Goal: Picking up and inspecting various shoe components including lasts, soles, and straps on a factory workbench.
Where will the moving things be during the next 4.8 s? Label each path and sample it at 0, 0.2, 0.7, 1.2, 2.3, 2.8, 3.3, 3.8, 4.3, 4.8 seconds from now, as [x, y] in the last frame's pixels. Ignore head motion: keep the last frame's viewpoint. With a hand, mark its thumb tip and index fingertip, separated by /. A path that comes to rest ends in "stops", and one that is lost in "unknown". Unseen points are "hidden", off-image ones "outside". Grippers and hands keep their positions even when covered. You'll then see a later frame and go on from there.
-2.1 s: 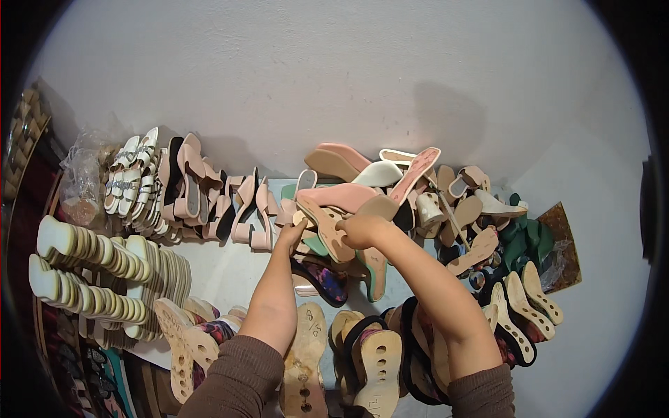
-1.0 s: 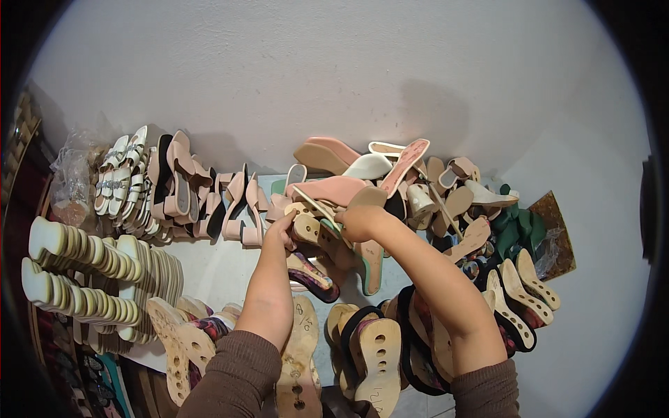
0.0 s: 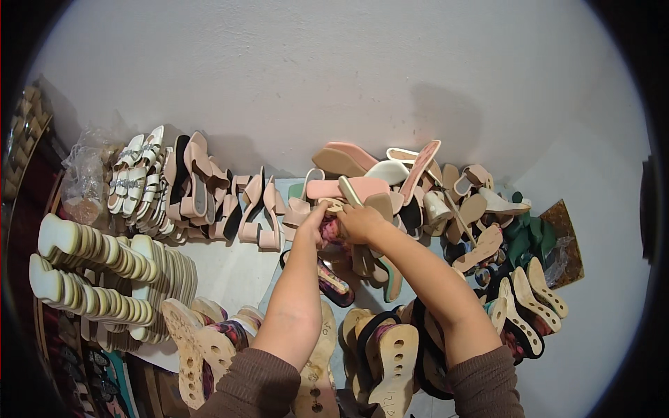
floral wooden wedge sole: [329, 219] [317, 223] [289, 182] [267, 185] [141, 371] [144, 390] [140, 381] [153, 372] [161, 374] [162, 375]
floral wooden wedge sole: [339, 230] [328, 229] [320, 186] [343, 176] [133, 395] outside [133, 408] [184, 367] [198, 358] [199, 358]
tan sandal with mint green strap: [353, 203] [351, 203] [339, 248] [339, 248] hidden hidden hidden hidden hidden hidden
left hand: [331, 199]/[332, 216] [322, 198]/[326, 211] [293, 153]/[297, 165] [228, 156]/[238, 176] [131, 390]/[143, 365] [122, 405]/[135, 390] [117, 393]/[134, 382] [136, 387]/[151, 378] [142, 388]/[159, 378] [142, 389]/[159, 380]
right hand: [347, 240]/[340, 217] [346, 235]/[338, 219] [343, 198]/[334, 162] [361, 180]/[371, 127] [209, 394]/[159, 394] outside [138, 404]/[108, 398] [136, 313]/[151, 285] [158, 300]/[170, 277] [159, 302]/[172, 277]

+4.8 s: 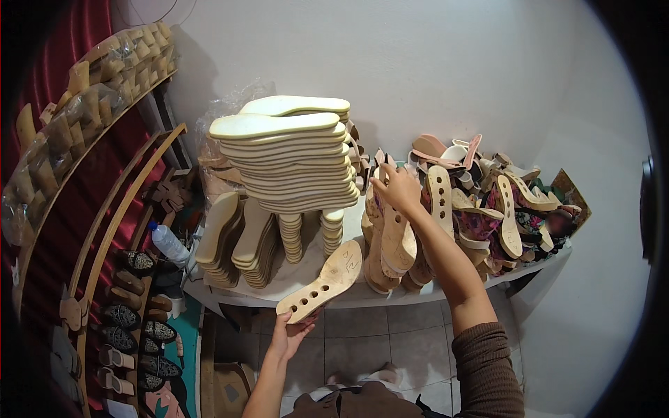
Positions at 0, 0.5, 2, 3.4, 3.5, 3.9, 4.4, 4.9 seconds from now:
floral wooden wedge sole: [323, 285] [321, 289] [367, 224] [415, 199] [411, 201] [400, 206] stops
floral wooden wedge sole: [396, 228] [395, 230] [396, 211] [396, 211] [396, 211] hidden hidden hidden
left hand: [288, 310]/[305, 304] [287, 314]/[304, 308] [293, 231]/[309, 216] [348, 220]/[360, 220] [352, 220]/[364, 220] [368, 224]/[375, 221] [371, 224]/[374, 220] [365, 223]/[368, 217]
right hand: [372, 181]/[384, 165] [373, 189]/[389, 164] [354, 254]/[376, 220] [419, 204]/[397, 196] [414, 206]/[394, 204] [404, 212]/[384, 214] [405, 213]/[377, 210] [420, 210]/[399, 184]

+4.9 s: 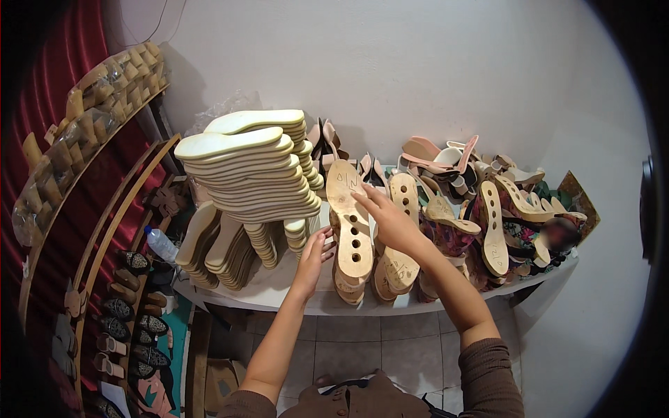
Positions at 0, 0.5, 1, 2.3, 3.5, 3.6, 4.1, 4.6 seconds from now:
black-trimmed floral wedge sole: hidden hidden [428, 201] [398, 228] [397, 202] [394, 192] [416, 145] [441, 136]
tan sandal with mint green strap: hidden hidden [451, 186] [426, 182] [423, 189] [427, 189] [424, 199] [424, 199]
left hand: [319, 234]/[329, 227] [381, 184]/[376, 174] [442, 150]/[438, 149] [394, 223]/[402, 207] [390, 198]/[395, 175] [391, 193]/[394, 167] [403, 152]/[399, 125] [438, 139]/[430, 157]
right hand: [383, 221]/[355, 195] [420, 211]/[419, 206] [465, 161]/[463, 158] [440, 173]/[435, 171] [443, 179]/[439, 178] [445, 177]/[441, 174] [458, 162]/[456, 163] [447, 147]/[439, 149]

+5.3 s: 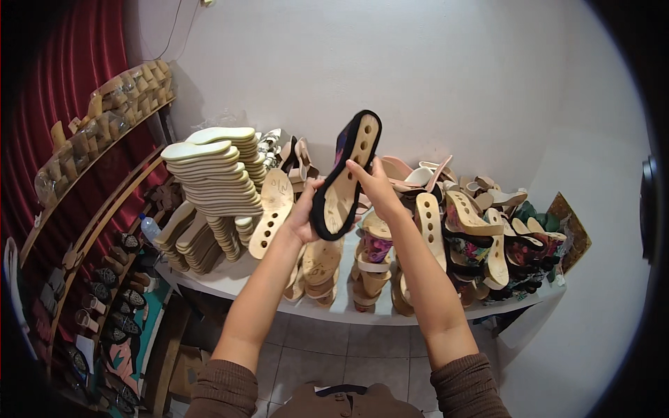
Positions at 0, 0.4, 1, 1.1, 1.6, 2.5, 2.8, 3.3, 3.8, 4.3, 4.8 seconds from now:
black-trimmed floral wedge sole: [347, 176] [344, 211] [360, 206] [349, 210] [329, 224] [330, 226] [359, 190] [335, 194] [323, 202] [318, 218] [317, 220]
left hand: [321, 179]/[351, 188] [318, 211]/[348, 223] [329, 244]/[324, 232] [331, 259]/[315, 233] [336, 287]/[307, 252] [330, 285]/[302, 254] [338, 276]/[305, 245] [353, 232]/[343, 212] [322, 237]/[315, 222] [312, 252]/[307, 238] [309, 253]/[305, 240]
right hand: [346, 162]/[361, 154] [358, 158]/[373, 151] [376, 156]/[401, 149] [354, 160]/[380, 150] [320, 180]/[340, 159] [326, 178]/[348, 158] [390, 163]/[410, 169] [387, 214]/[393, 225] [330, 246]/[343, 243] [320, 261]/[333, 262] [316, 266]/[332, 261]

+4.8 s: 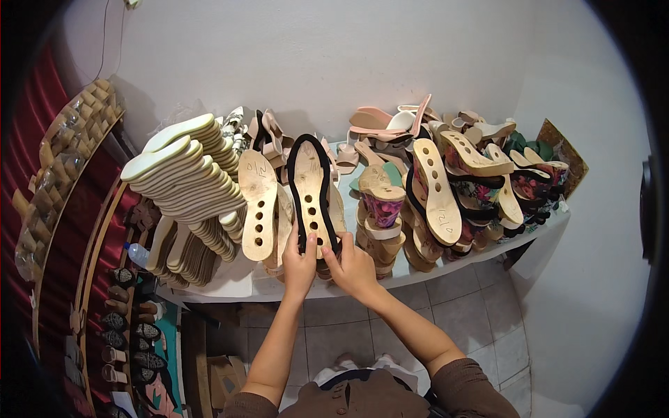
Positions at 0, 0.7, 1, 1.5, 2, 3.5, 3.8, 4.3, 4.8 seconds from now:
left hand: [313, 235]/[304, 221] [315, 237]/[304, 220] [317, 241]/[303, 221] [321, 242]/[304, 222] [320, 243]/[303, 225] [421, 286]/[421, 280] [445, 269]/[443, 263] [458, 254]/[458, 249] [492, 237]/[496, 225]
right hand: [325, 248]/[340, 237] [327, 249]/[341, 235] [328, 252]/[341, 236] [330, 252]/[342, 237] [332, 252]/[346, 232] [428, 271]/[422, 271] [448, 253]/[442, 255] [461, 239]/[454, 240] [508, 227]/[504, 223]

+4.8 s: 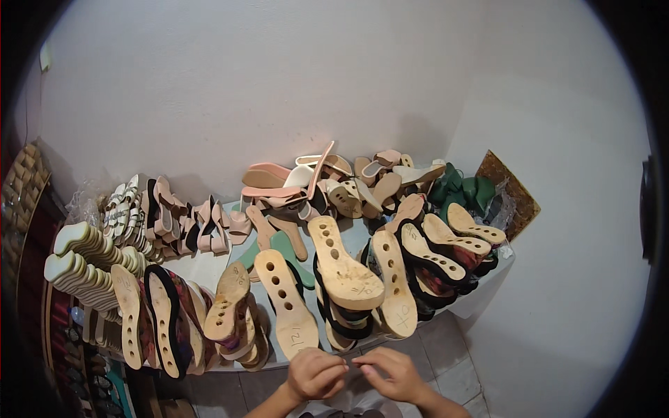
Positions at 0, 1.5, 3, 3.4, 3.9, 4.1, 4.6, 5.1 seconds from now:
plain wooden wedge sole: [344, 199] [336, 198] [343, 179] [332, 170] [356, 158] [360, 144] [351, 139] [337, 152]
white block-heel sandal: [419, 175] [419, 175] [420, 170] [423, 170] [427, 171] [429, 171] [393, 184] [402, 172]
gray-green flat sandal: [368, 196] [368, 196] [368, 196] [368, 196] [368, 196] [377, 214] [384, 213] [384, 213]
left hand: [343, 371]/[344, 365] [333, 220]/[327, 193] [338, 164]/[314, 156] [335, 155]/[315, 150] [359, 143]/[342, 131] [360, 130]/[340, 120] [331, 113]/[316, 123] [305, 130]/[297, 149]
right hand: [365, 365]/[360, 359] [392, 170]/[389, 169] [427, 164]/[421, 161] [415, 163]/[411, 162] [400, 176]/[398, 174] [381, 200]/[379, 178] [380, 171]/[375, 172] [393, 159]/[390, 160]

